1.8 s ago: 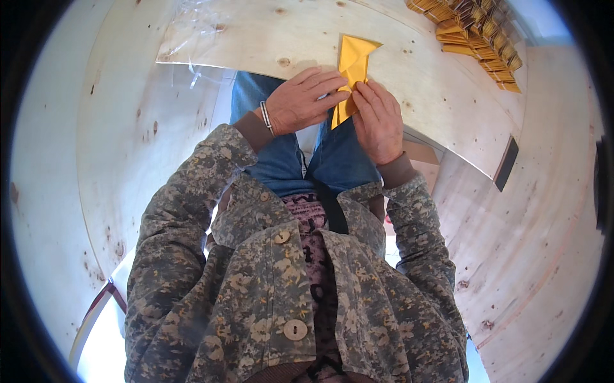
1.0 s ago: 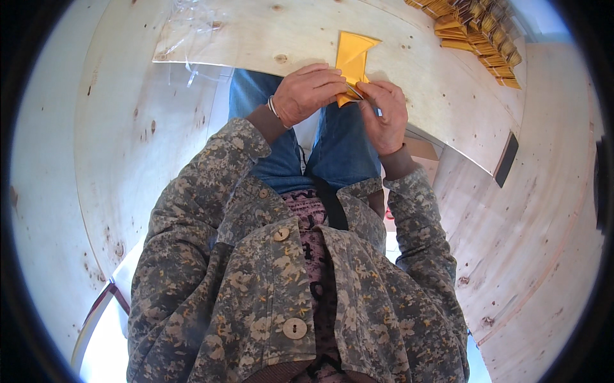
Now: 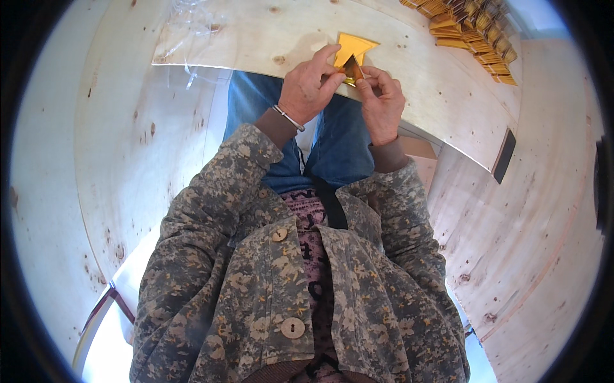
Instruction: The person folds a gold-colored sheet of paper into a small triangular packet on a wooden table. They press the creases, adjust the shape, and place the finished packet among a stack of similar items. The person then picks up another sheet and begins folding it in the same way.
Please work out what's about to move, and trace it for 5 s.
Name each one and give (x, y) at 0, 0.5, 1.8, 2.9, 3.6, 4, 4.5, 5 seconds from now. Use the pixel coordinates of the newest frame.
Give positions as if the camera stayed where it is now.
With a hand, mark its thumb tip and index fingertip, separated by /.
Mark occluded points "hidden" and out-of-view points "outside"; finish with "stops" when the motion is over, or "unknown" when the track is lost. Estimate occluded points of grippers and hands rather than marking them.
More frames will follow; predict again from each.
left hand: (341, 75)/(337, 48) (340, 75)/(344, 65) (337, 77)/(349, 62) (332, 77)/(350, 61) stops
right hand: (358, 80)/(363, 69) (358, 78)/(360, 64) (368, 77)/(365, 65) (371, 77)/(373, 66) (316, 117)/(348, 79) (315, 119)/(346, 81) (317, 120)/(345, 81) (321, 118)/(346, 80)

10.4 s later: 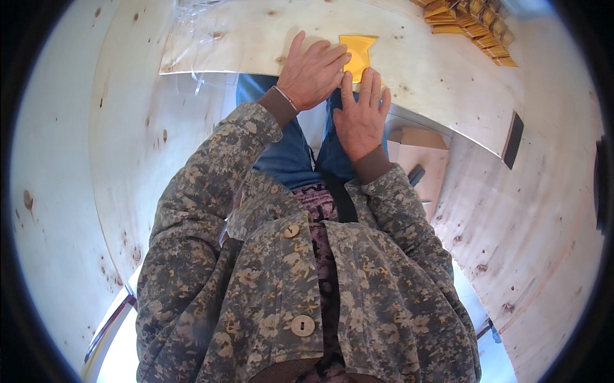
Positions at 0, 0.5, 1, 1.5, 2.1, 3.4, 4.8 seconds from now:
folded gold foil paper: (358, 57) (354, 81) (347, 52) (358, 59) (364, 68) (383, 96) (407, 131)
left hand: (340, 74)/(346, 55) (335, 89)/(343, 75) (326, 71)/(337, 82) (303, 70)/(328, 64) (307, 67)/(326, 68) (321, 84)/(340, 84) (341, 88)/(361, 79)
right hand: (341, 106)/(347, 73) (369, 118)/(392, 93) (345, 100)/(337, 83) (364, 87)/(358, 84) (343, 89)/(330, 87) (327, 108)/(323, 98) (336, 130)/(347, 99)

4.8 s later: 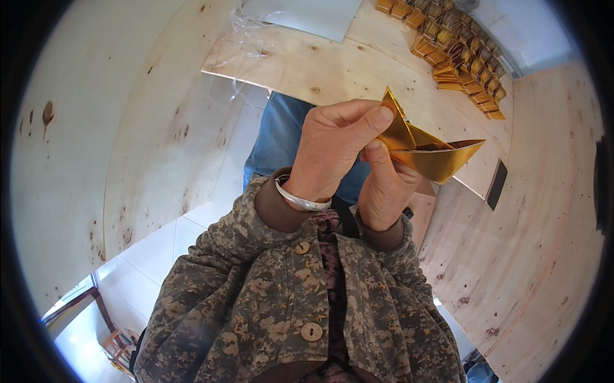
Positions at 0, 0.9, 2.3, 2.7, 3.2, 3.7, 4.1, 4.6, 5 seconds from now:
folded gold foil paper: (418, 150) (418, 155) (425, 169) (399, 156) (402, 179) (421, 145) (416, 152) (411, 132) (378, 101)
left hand: (381, 112)/(391, 111) (380, 106)/(391, 106) (382, 118)/(396, 107) (384, 127)/(400, 118) (377, 142)/(395, 133) (383, 123)/(389, 122) (362, 90)/(375, 87) (394, 133)/(394, 122) (367, 98)/(364, 92)
right hand: (367, 145)/(378, 124) (364, 148)/(377, 127) (379, 144)/(390, 136) (375, 148)/(387, 134) (372, 151)/(387, 139) (372, 146)/(379, 128) (364, 153)/(373, 137) (370, 141)/(368, 128) (416, 140)/(401, 124)

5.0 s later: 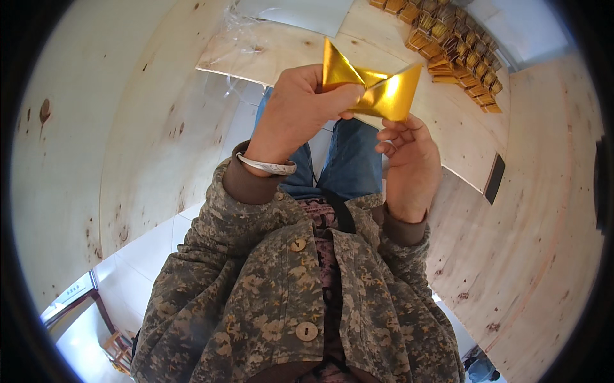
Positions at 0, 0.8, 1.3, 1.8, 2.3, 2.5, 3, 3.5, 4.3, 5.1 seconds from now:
folded gold foil paper: (370, 91) (379, 84) (391, 94) (390, 102) (387, 109) (386, 106) (380, 104) stops
left hand: (359, 88)/(356, 83) (366, 93)/(364, 97) (373, 108)/(372, 107) (369, 105)/(372, 103) (368, 108)/(370, 108) (371, 118)/(368, 111) (347, 105)/(357, 93) (359, 100)/(362, 95) (349, 101)/(354, 95) (357, 101)/(357, 95)
right hand: (410, 130)/(394, 115) (409, 119)/(419, 103) (386, 115)/(398, 115) (396, 126)/(406, 133) (393, 131)/(408, 126) (393, 130)/(412, 118) (396, 133)/(373, 133) (386, 133)/(379, 126) (413, 142)/(397, 140) (412, 141)/(397, 144)

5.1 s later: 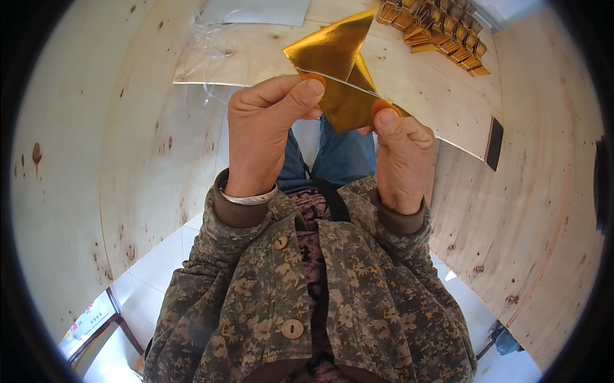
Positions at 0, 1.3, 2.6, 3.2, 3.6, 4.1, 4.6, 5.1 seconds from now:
folded gold foil paper: (343, 79) (343, 74) (345, 78) (343, 77) (356, 80) (361, 85) (353, 84) (346, 88)
left hand: (315, 83)/(318, 78) (312, 79)/(319, 75) (314, 81)/(321, 78) (319, 83)/(321, 79) (340, 98)/(341, 87) (334, 87)/(338, 87) (321, 85)/(336, 89) (337, 97)/(340, 94)
right hand: (384, 113)/(370, 120) (373, 112)/(358, 122) (361, 119)/(341, 127) (395, 108)/(414, 84) (357, 109)/(370, 93) (378, 109)/(387, 121) (377, 107)/(393, 95) (369, 98)/(395, 83)

